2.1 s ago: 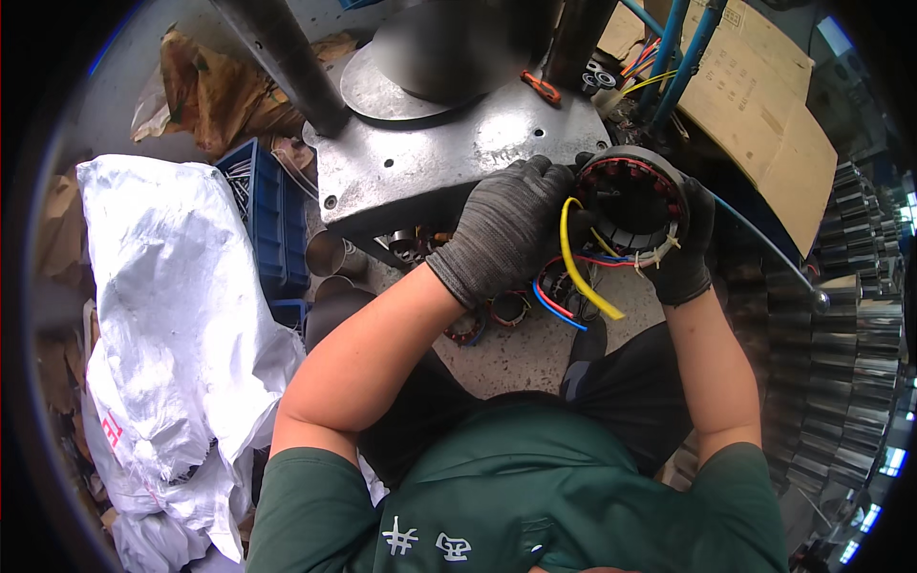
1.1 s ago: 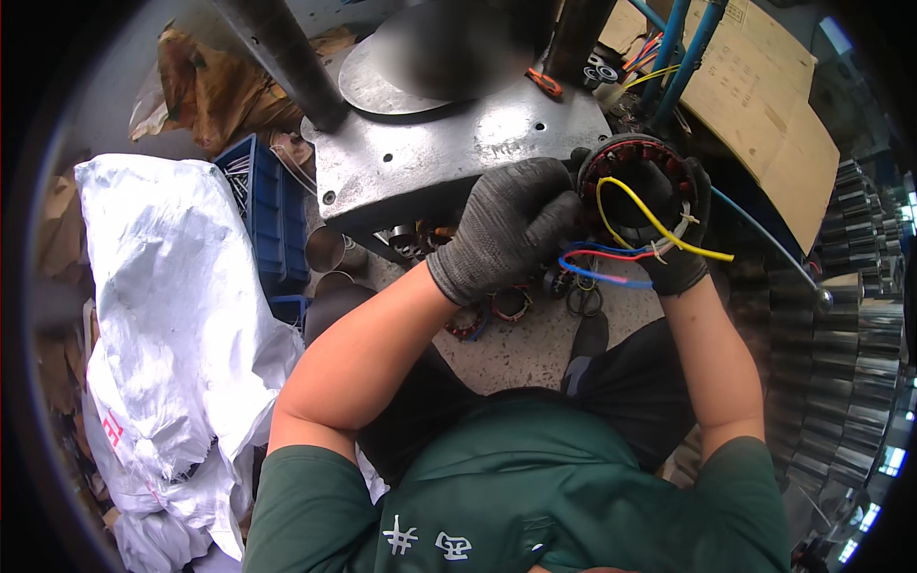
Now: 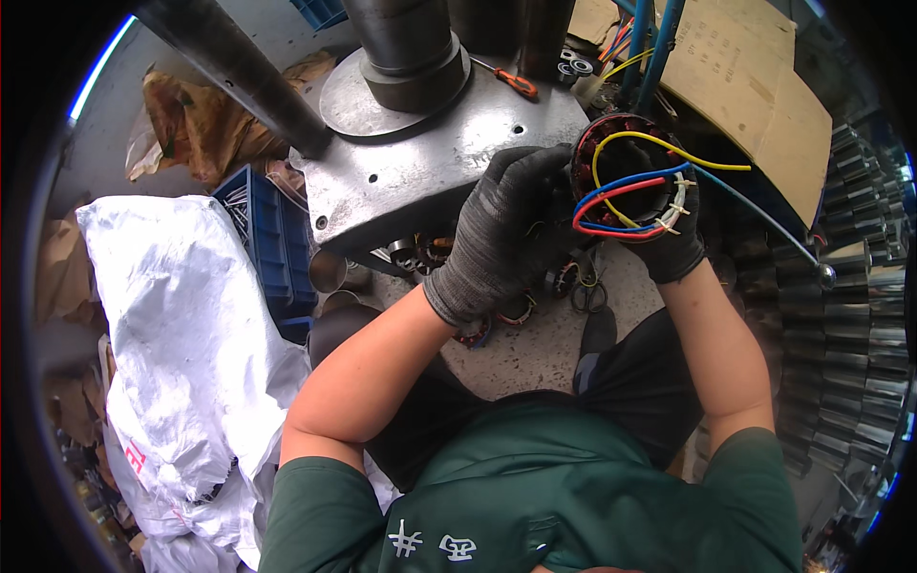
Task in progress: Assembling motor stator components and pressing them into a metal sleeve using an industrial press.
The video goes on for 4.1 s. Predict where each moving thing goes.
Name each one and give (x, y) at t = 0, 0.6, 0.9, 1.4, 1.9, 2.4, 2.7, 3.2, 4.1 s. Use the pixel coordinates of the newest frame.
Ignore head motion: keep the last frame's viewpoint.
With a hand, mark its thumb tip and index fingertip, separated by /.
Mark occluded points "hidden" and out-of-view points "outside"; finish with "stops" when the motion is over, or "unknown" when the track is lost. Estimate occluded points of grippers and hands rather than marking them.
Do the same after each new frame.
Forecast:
ring-shaped motor stator with coloured wires: (630, 176) (618, 194) (613, 189) (596, 196) (610, 181) (598, 185) (580, 174) (552, 161) (555, 160)
left hand: (573, 216)/(563, 162) (582, 240)/(556, 154) (560, 221)/(573, 181) (554, 194)/(562, 168) (588, 251)/(600, 193) (586, 252)/(601, 204) (560, 200)/(567, 183) (541, 213)/(545, 159) (544, 224)/(544, 150)
right hand: (686, 143)/(619, 124) (669, 153)/(596, 140) (678, 146)/(593, 132) (657, 157)/(599, 132) (676, 142)/(615, 119) (650, 154)/(611, 144) (637, 146)/(578, 147) (616, 176)/(594, 163) (620, 194)/(603, 167)

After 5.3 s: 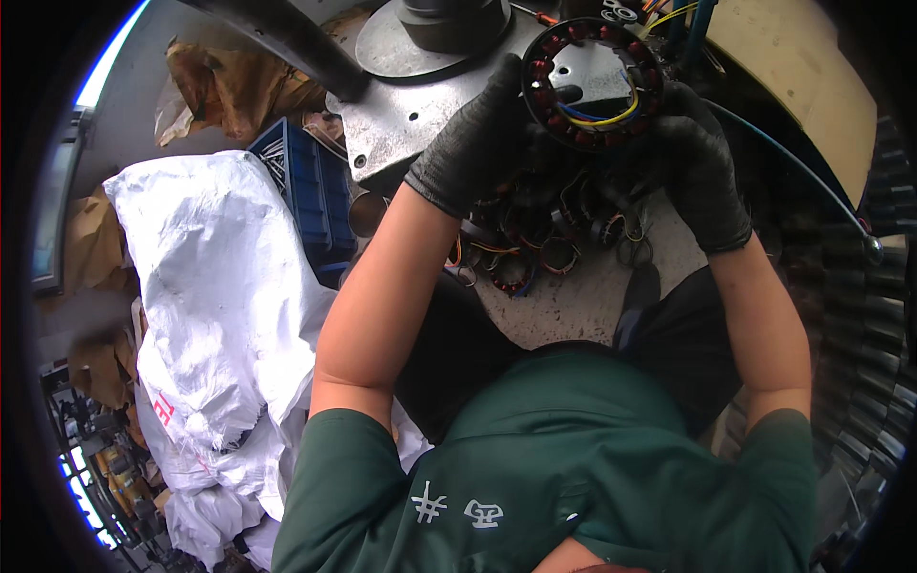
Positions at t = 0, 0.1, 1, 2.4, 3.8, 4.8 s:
ring-shaped motor stator with coloured wires: (592, 85) (592, 83) outside outside stops
shiny steel sleeve: hidden hidden hidden hidden (380, 305) (317, 266)
press lever with ball knob: (800, 160) (800, 160) (800, 160) (800, 160) hidden (766, 78)
left hand: (551, 126)/(576, 81) (512, 66)/(586, 75) outside outside (401, 313)/(381, 299) (297, 319)/(290, 310)
right hand: (672, 114)/(650, 93) (669, 120)/(651, 95) (588, 124)/(576, 83) (584, 204)/(571, 180) (758, 151)/(754, 125) unknown

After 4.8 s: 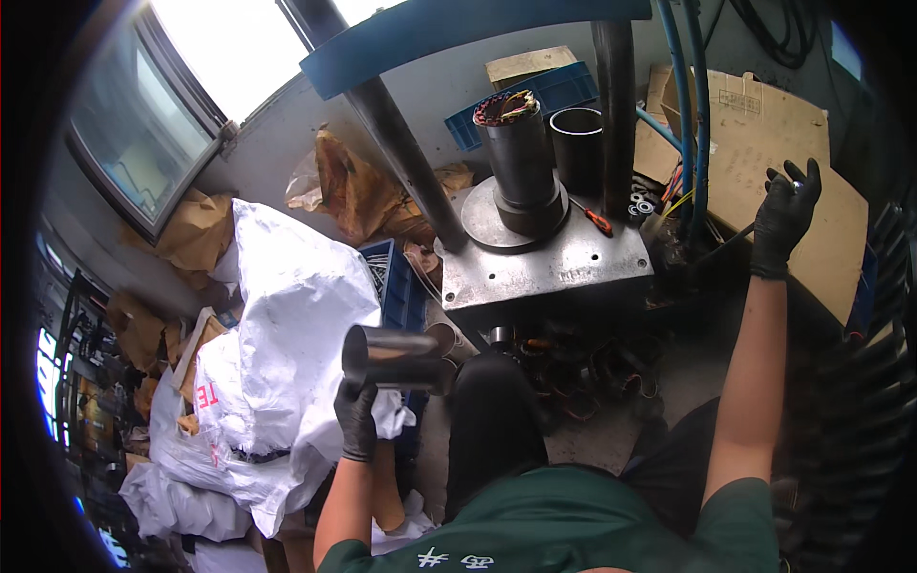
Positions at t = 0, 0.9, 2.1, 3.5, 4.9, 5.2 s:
shiny steel sleeve: (398, 358) (470, 75) (513, 81) (476, 103) stops
press lever with ball knob: (731, 241) (727, 249) (747, 261) (732, 321) stops
left hand: (374, 384)/(370, 377) (417, 59)/(420, 75) (484, 45)/(466, 57) (539, 244)/(508, 205) (540, 233)/(511, 195) (540, 234)/(509, 197)
right hand: (781, 177)/(805, 160) (787, 188)/(808, 174) (781, 203)/(782, 203) (743, 396)/(751, 395) (753, 391)/(757, 394) (752, 390)/(757, 394)

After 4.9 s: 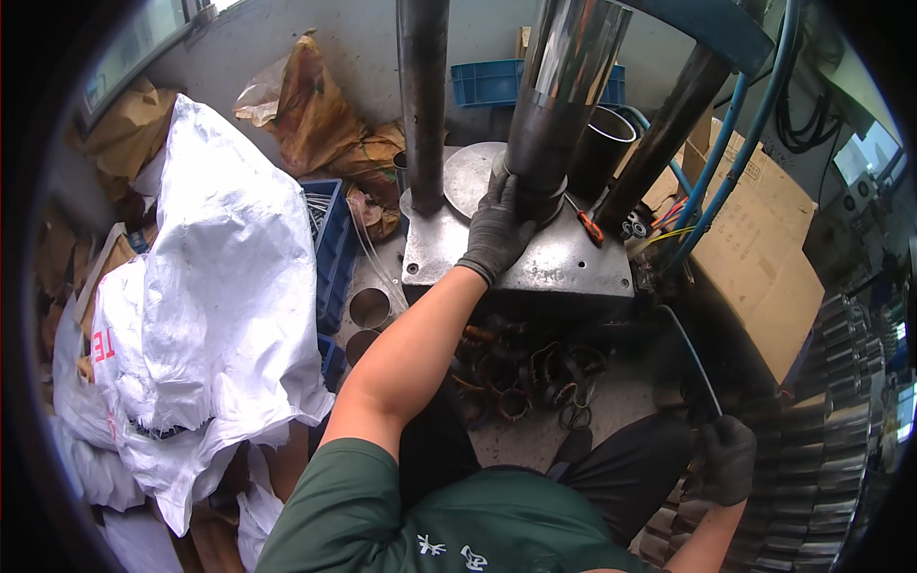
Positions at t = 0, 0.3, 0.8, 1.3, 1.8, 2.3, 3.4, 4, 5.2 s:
press lever with ball knob: (698, 361) (697, 358) (697, 354) (724, 315) (699, 356) stops
right hand: (708, 428)/(710, 432) (709, 428)/(712, 432) (713, 425)/(713, 420) (784, 304)/(785, 289) (712, 430)/(714, 431) (717, 422)/(715, 427) (717, 428)/(714, 421) (726, 433)/(720, 424) (744, 399)/(741, 386)

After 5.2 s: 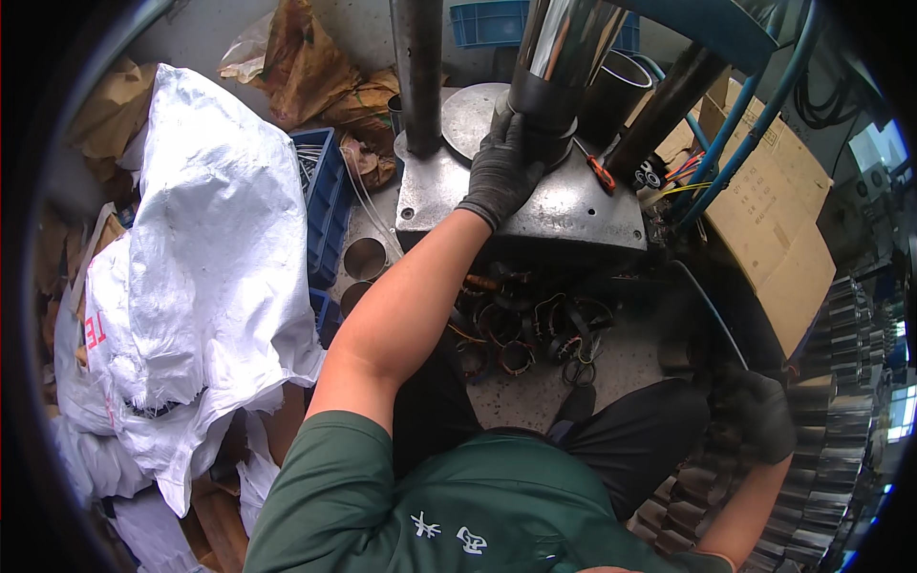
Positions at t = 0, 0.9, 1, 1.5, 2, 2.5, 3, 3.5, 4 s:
press lever with ball knob: (716, 314) (727, 302) (748, 294) (755, 251) (756, 253) (759, 257) (759, 257) (745, 289) (735, 315)
left hand: (538, 163)/(516, 111) (536, 164)/(516, 113) (538, 167)/(520, 119) (549, 309)/(578, 268) (553, 238)/(548, 188) (582, 342)/(629, 322) (513, 230)/(522, 197) (529, 303)/(552, 287) (509, 189)/(502, 161)
right hand: (758, 372)/(755, 358) (790, 337)/(788, 323) (812, 297)/(811, 285) (820, 199)/(822, 198) (812, 197)/(816, 196) (811, 201)/(813, 202) (814, 206)/(816, 207) (802, 292)/(805, 286) (717, 139)/(721, 113)

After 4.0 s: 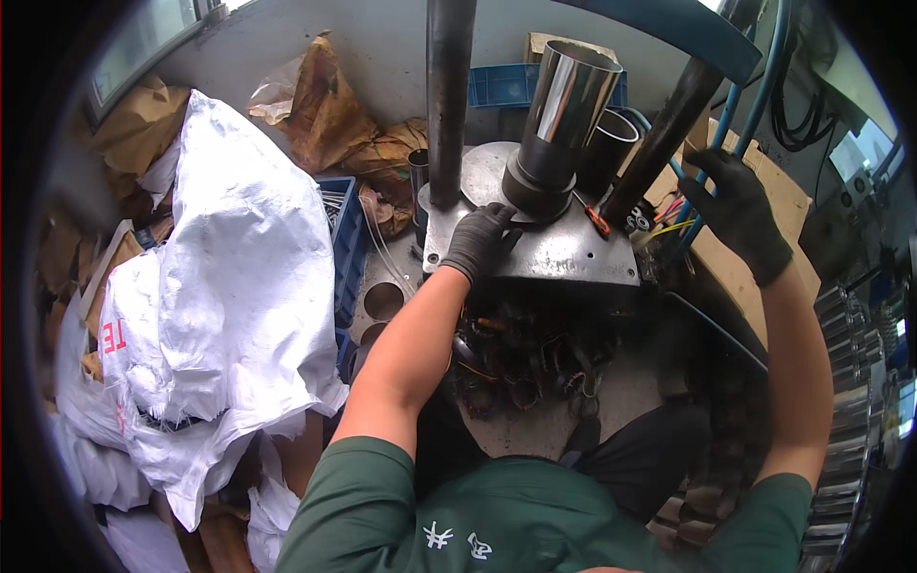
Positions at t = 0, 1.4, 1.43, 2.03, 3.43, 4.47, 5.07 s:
shiny steel sleeve: (569, 103) (607, 286) (612, 288) (580, 290) (713, 457) hidden hidden
dark metal cylindrical mandrel: (545, 172) (557, 211) (559, 211) (555, 204) (509, 222) (588, 250) (604, 166)
left hand: (522, 236)/(515, 211) (545, 206)/(544, 193) (548, 207)/(543, 189) (570, 177)/(552, 176) (537, 163)/(522, 162) (561, 234)/(560, 250) (556, 172)/(588, 169)
right hand: (693, 183)/(696, 161) (624, 330)/(610, 297) (631, 335)/(612, 307) (604, 326)/(594, 325) (705, 445)/(709, 448) (586, 281)/(594, 263) (585, 189)/(589, 166)

